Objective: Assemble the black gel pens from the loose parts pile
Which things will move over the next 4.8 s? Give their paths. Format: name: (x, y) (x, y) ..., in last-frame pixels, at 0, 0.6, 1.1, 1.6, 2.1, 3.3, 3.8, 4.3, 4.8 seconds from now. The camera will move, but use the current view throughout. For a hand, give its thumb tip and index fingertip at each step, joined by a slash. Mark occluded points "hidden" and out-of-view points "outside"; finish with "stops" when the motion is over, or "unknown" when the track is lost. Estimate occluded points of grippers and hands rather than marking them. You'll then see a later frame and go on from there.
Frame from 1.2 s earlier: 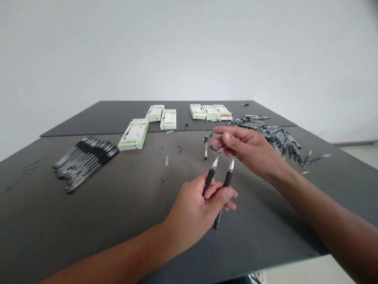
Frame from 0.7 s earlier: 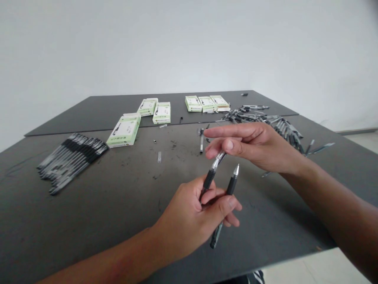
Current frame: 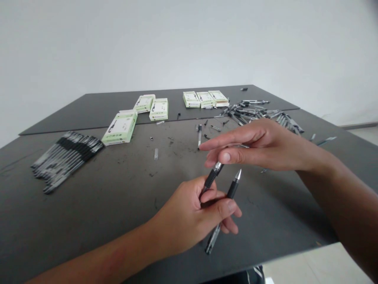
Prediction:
black gel pen: (208, 183) (210, 184) (211, 187) (189, 167) (177, 163) (188, 168) (188, 172) (189, 178) (187, 177)
black gel pen: (225, 210) (224, 210) (222, 213) (211, 178) (202, 168) (211, 179) (208, 176) (213, 184) (213, 183)
clear pen cap with black clip: (219, 165) (222, 162) (222, 169) (192, 146) (177, 141) (191, 148) (192, 151) (192, 156) (188, 155)
clear pen cap with black clip: hidden hidden hidden hidden hidden hidden (222, 130) (229, 140) (230, 139)
left hand: (240, 202)/(225, 211) (240, 203)/(220, 211) (240, 204)/(228, 217) (222, 170)/(195, 186) (210, 161)/(188, 176) (218, 171)/(201, 188) (212, 169)/(213, 180) (219, 176)/(209, 193) (216, 177)/(211, 192)
right hand: (222, 163)/(199, 148) (230, 116)/(185, 127) (211, 143)/(180, 138) (230, 109)/(203, 122) (205, 163)/(196, 167) (216, 130)/(217, 129) (227, 140)/(218, 134) (238, 142)/(221, 133) (239, 137)/(223, 130)

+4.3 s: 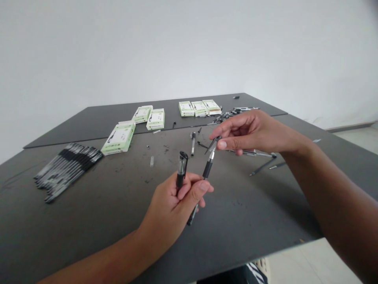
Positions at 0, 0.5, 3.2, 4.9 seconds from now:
black gel pen: (180, 182) (178, 182) (75, 183) hidden
black gel pen: (201, 187) (201, 186) (88, 186) hidden
left hand: (206, 180)/(199, 196) (204, 180)/(201, 195) (85, 190)/(70, 198) (97, 187)/(92, 179)
right hand: (219, 149)/(207, 141) (221, 144)/(209, 138) (214, 128)/(209, 137) (211, 136)/(205, 136)

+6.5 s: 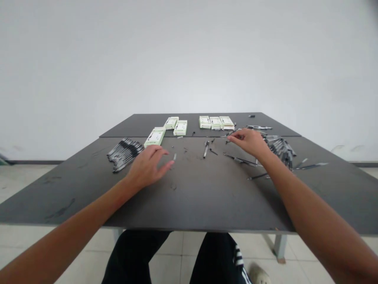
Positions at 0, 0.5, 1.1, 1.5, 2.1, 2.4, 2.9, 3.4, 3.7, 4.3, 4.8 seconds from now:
clear pen barrel with black grip: (206, 150) (206, 150) (206, 150) (206, 150) (212, 158) (211, 160) (199, 159) (198, 159) (199, 161) (200, 165) (201, 168)
left hand: (171, 161)/(167, 154) (207, 169)/(203, 168) (205, 167)/(203, 172) (198, 157)/(193, 168) (196, 152)/(191, 162) (197, 154)/(193, 163) (197, 146)/(197, 154) (198, 148)/(199, 158) (200, 149)/(200, 160) (203, 152)/(200, 163) (205, 155)/(201, 167)
right hand: (229, 137)/(230, 139) (228, 145)/(228, 144) (204, 162)/(201, 154) (200, 161)/(198, 161) (207, 160)/(210, 149) (211, 159)/(211, 150) (199, 159)/(203, 159) (240, 133)/(242, 132) (250, 138)/(254, 137) (251, 142)/(255, 142) (250, 147)/(253, 148)

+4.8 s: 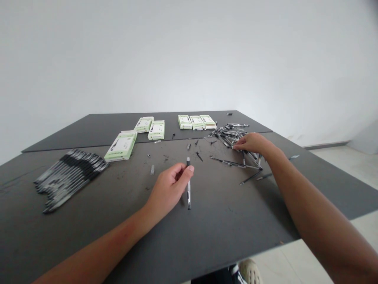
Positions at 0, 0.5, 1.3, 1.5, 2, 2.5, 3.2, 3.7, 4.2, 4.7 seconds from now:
clear pen barrel with black grip: (189, 184) (190, 185) (198, 190) (200, 188) (198, 184) (196, 186) (197, 183) (195, 186) (196, 188) (197, 190)
black ink refill: hidden hidden (209, 111) (210, 120) (209, 123) (200, 129) hidden hidden hidden hidden
left hand: (193, 167)/(189, 181) (195, 169)/(187, 184) (204, 184)/(196, 192) (206, 186)/(199, 192) (203, 182)/(196, 189) (202, 181)/(195, 189) (198, 176)/(194, 185) (201, 179)/(197, 188) stops
right hand: (234, 147)/(237, 148) (235, 148)/(238, 149) (208, 135)/(209, 142) (201, 146)/(206, 152) (198, 157)/(201, 159) (192, 163)/(197, 163) (238, 120)/(235, 118) (234, 143)/(235, 142) (233, 148)/(232, 147) (233, 144)/(232, 146)

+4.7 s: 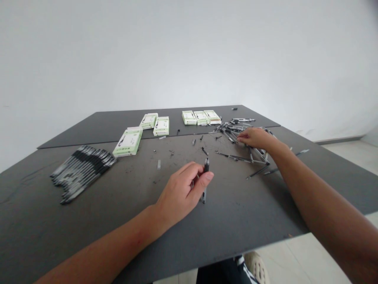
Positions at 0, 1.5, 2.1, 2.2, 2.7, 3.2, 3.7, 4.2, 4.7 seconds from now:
clear pen barrel with black grip: (205, 182) (204, 180) (205, 182) (205, 182) (200, 179) (198, 176) (197, 174) (197, 172) (196, 171)
silver pen tip cone: hidden (217, 162) (215, 168) (215, 168) (203, 153) (199, 152) (195, 150) stops
left hand: (209, 175)/(203, 184) (210, 180)/(206, 190) (210, 182)/(205, 193) (211, 182)/(205, 194) (205, 169)/(205, 181) (202, 167)/(205, 180) (200, 164)/(203, 178) (202, 165)/(204, 178) (200, 163)/(203, 173)
right hand: (238, 139)/(238, 141) (223, 166)/(215, 162) (219, 168)/(218, 169) (216, 167)/(219, 169) (205, 145)/(197, 157) (204, 143)/(183, 156) (202, 143)/(181, 151) (196, 153)/(185, 159) (197, 150)/(185, 153)

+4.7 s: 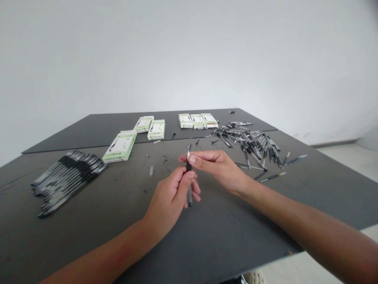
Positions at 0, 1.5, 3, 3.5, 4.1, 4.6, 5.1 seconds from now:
clear pen barrel with black grip: (189, 180) (196, 180) (198, 184) (199, 184) (200, 185) (201, 187) (197, 191)
silver pen tip cone: (188, 156) (202, 162) (204, 166) (204, 168) (205, 169) (206, 171) (201, 169)
left hand: (193, 171)/(197, 182) (202, 180)/(204, 193) (203, 183)/(205, 197) (203, 184)/(204, 198) (204, 185)/(205, 199) (205, 187)/(206, 201) (203, 183)/(204, 193)
right hand: (190, 158)/(178, 160) (240, 142)/(238, 141) (241, 142)/(242, 141) (243, 139)/(245, 142) (243, 142)/(239, 142) (248, 136)/(244, 137) (250, 142)/(250, 139)

